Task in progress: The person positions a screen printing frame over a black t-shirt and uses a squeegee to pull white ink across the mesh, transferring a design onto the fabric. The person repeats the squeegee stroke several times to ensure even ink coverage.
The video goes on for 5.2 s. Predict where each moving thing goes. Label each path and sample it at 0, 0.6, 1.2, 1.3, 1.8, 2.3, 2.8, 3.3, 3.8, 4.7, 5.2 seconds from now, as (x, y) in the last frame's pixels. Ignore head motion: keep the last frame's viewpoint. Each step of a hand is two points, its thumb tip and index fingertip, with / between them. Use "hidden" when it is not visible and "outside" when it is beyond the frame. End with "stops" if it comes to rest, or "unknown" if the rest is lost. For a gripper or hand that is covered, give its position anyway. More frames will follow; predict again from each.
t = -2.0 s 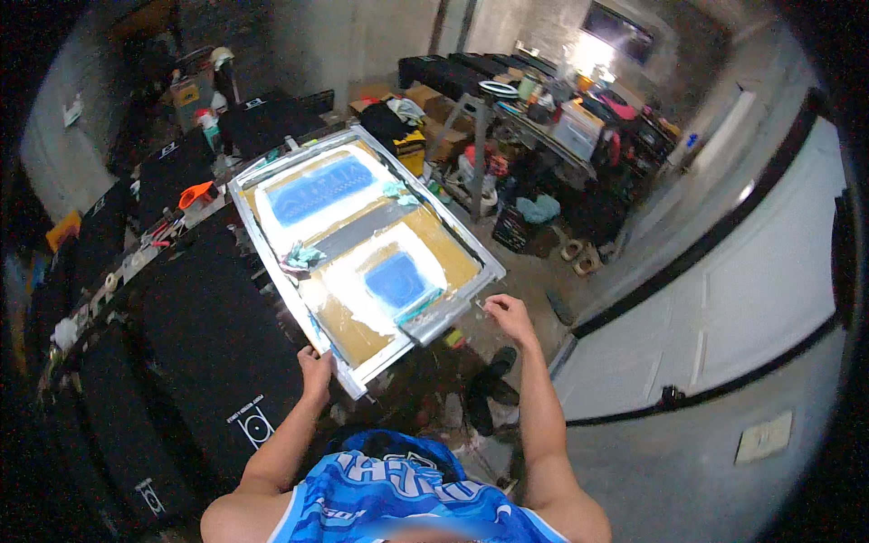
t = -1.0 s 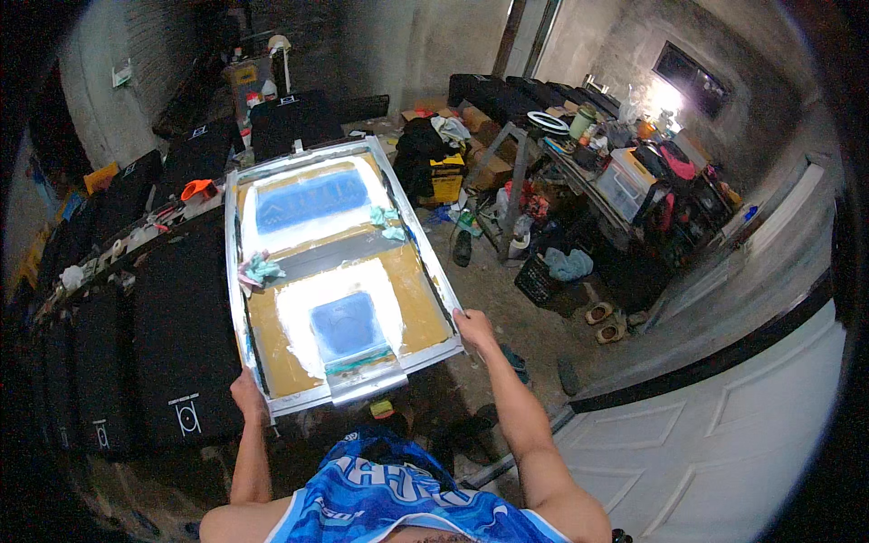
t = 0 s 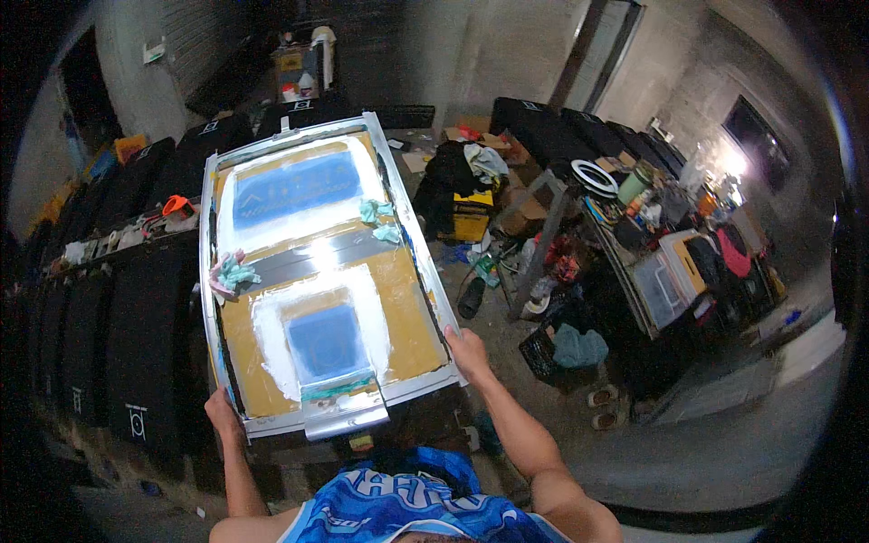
aluminum screen printing frame: (315, 263) (319, 267) (322, 265) (323, 265) (325, 266) (331, 265) (335, 271) (409, 125) (466, 124) (579, 138) (576, 129)
metal-handled squeegee: (344, 410) (350, 410) (361, 402) (362, 402) (368, 404) (374, 402) (380, 407) (417, 191) (473, 183) (584, 189) (577, 174)
left hand: (221, 385)/(230, 399) (226, 389)/(231, 404) (235, 384)/(243, 399) (235, 385)/(244, 400) (239, 384)/(247, 399) (244, 388)/(252, 392) (252, 392)/(260, 397) (346, 170)/(347, 176) (410, 159)/(407, 164) (539, 155)/(538, 162) (533, 137)/(529, 144)
right hand: (447, 328)/(451, 339) (457, 328)/(454, 343) (469, 320)/(463, 337) (469, 319)/(464, 336) (474, 321)/(471, 336) (486, 318)/(479, 326) (487, 326)/(486, 340) (483, 173)/(485, 188) (528, 172)/(524, 181) (618, 190)/(616, 197) (614, 182)/(611, 188)

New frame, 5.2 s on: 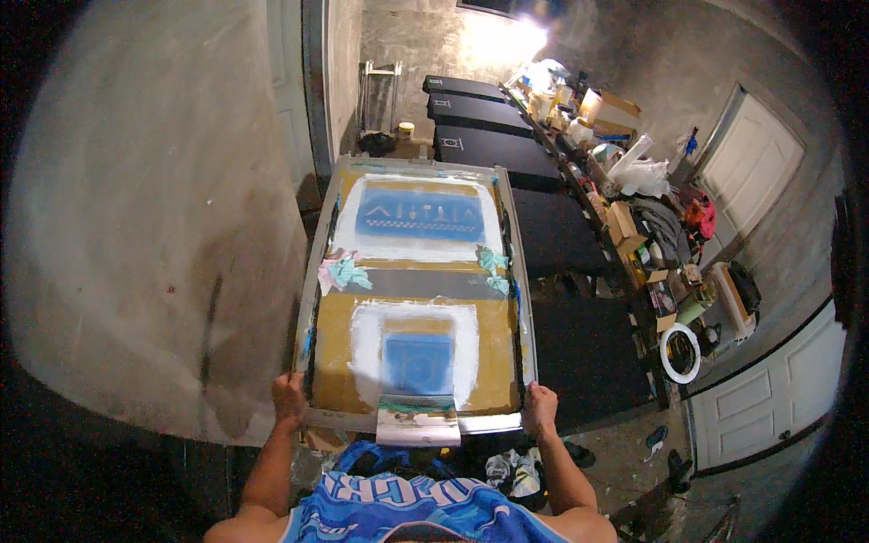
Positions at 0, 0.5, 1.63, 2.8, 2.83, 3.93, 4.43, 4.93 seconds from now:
aluminum screen printing frame: (418, 292) (416, 272) (403, 221) (403, 183) (402, 180) (404, 154) stops
metal-handled squeegee: (417, 425) (407, 402) (400, 336) (396, 274) (395, 270) (397, 229) stops
left hand: (299, 374)/(298, 386) (298, 346)/(295, 357) (296, 291)/(292, 305) (306, 238)/(299, 249) (306, 236)/(299, 247) (316, 200)/(309, 208) stops
right hand: (534, 383)/(526, 399) (527, 369)/(521, 385) (511, 305)/(502, 320) (497, 254)/(490, 268) (495, 251)/(489, 266) (488, 216)/(483, 231) stops

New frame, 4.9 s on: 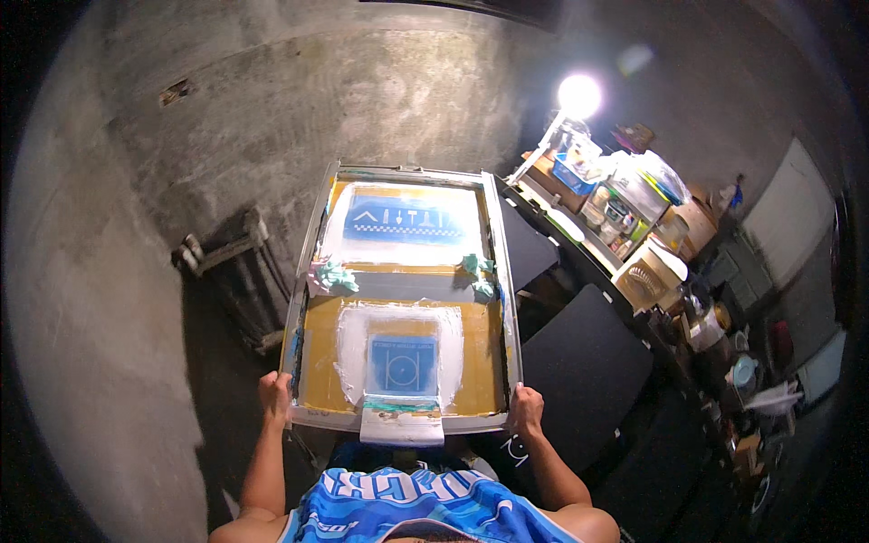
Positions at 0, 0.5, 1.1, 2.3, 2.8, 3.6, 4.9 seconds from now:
aluminum screen printing frame: (405, 293) (397, 303) (511, 315) (399, 260) (397, 263) (403, 265) (406, 266)
metal-handled squeegee: (402, 425) (394, 428) (504, 431) (342, 355) (338, 354) (347, 354) (351, 355)
left hand: (287, 376)/(281, 389) (286, 383)/(283, 394) (409, 401)/(403, 413) (285, 269)/(278, 283) (286, 268)/(280, 281) (295, 271)/(288, 282) (302, 274)/(297, 282)
right hand: (521, 383)/(514, 402) (510, 392)/(504, 406) (590, 388)/(584, 401) (453, 378)/(445, 393) (445, 378)/(437, 394) (451, 377)/(442, 393) (456, 372)/(446, 387)

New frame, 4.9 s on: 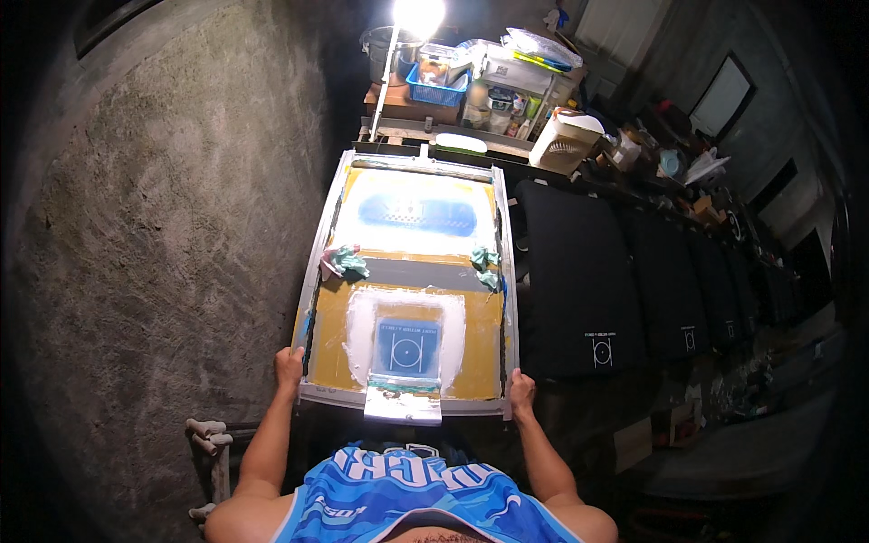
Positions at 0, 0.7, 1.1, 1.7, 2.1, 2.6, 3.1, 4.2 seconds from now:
metal-handled squeegee: (403, 403) (402, 404) (409, 380) (407, 391) (411, 337) (409, 366) (409, 330) (413, 315)
left hand: (302, 348)/(300, 357) (363, 422)/(372, 403) (382, 387)/(388, 377) (380, 399)/(388, 389) (385, 342)/(391, 337) (380, 364)/(385, 359) (382, 336)/(385, 331) (385, 323)/(390, 317)
right hand: (517, 367)/(512, 384) (440, 425)/(431, 408) (436, 397)/(435, 386) (435, 399)/(433, 394) (440, 345)/(438, 344) (439, 370)/(433, 365) (440, 340)/(434, 337) (442, 325)/(434, 318)

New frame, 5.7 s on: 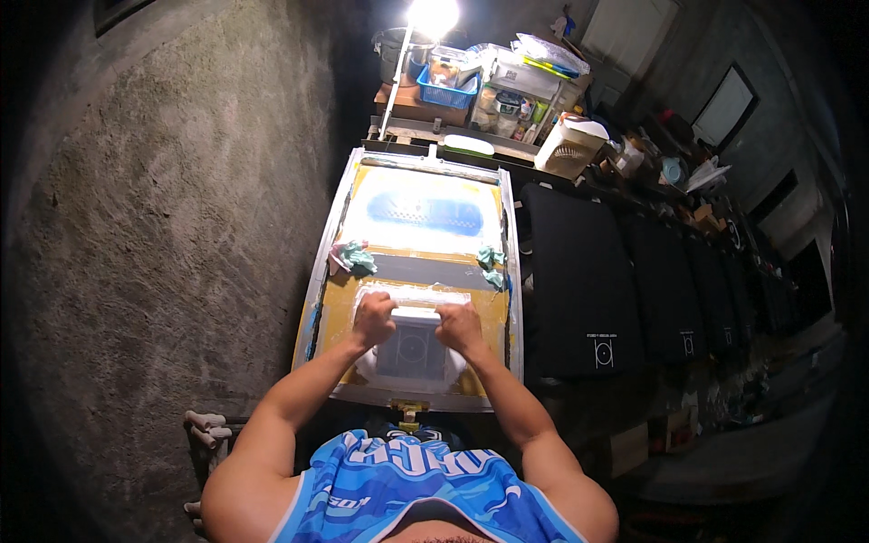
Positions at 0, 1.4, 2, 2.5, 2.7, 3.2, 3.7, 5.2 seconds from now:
aluminum screen printing frame: (420, 276) (420, 276) (420, 276) (418, 286) (415, 285) (422, 284) (509, 283) (639, 321)
metal-handled squeegee: (415, 315) (417, 316) (412, 406) (411, 408) (408, 408) (411, 413) (501, 412) (631, 416)
left hand: (387, 317)/(394, 312) (389, 322)/(397, 316) (377, 416)/(390, 405) (301, 356)/(301, 368) (300, 353)/(302, 372) (300, 355)/(299, 377) (385, 359)/(382, 380) (567, 393)/(566, 408)
right hand: (441, 325)/(440, 322) (448, 329)/(441, 320) (445, 425)/(435, 404) (525, 378)/(527, 374) (522, 378)/(520, 384) (532, 381)/(530, 381) (599, 377)/(596, 376) (682, 382)/(679, 390)

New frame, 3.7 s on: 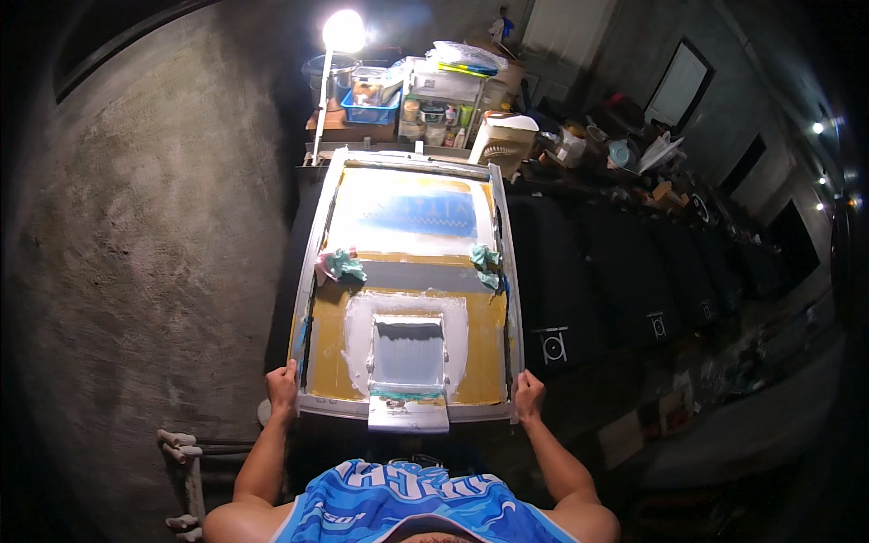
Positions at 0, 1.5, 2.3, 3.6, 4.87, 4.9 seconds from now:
aluminum screen printing frame: (410, 282) (576, 309) (590, 295) (609, 275) (619, 273) (619, 273)
metal-handled squeegee: (409, 413) (578, 413) (593, 389) (616, 363) (613, 297) (613, 301)
left hand: (291, 361)/(293, 381) (486, 391)/(488, 408) (513, 371)/(512, 387) (553, 348)/(550, 364) (601, 305)/(606, 298) (601, 309)/(606, 303)
right hand: (523, 373)/(522, 372) (644, 369)/(642, 379) (649, 350)/(648, 358) (657, 324)/(658, 330) (626, 300)/(623, 298) (627, 305)/(624, 302)

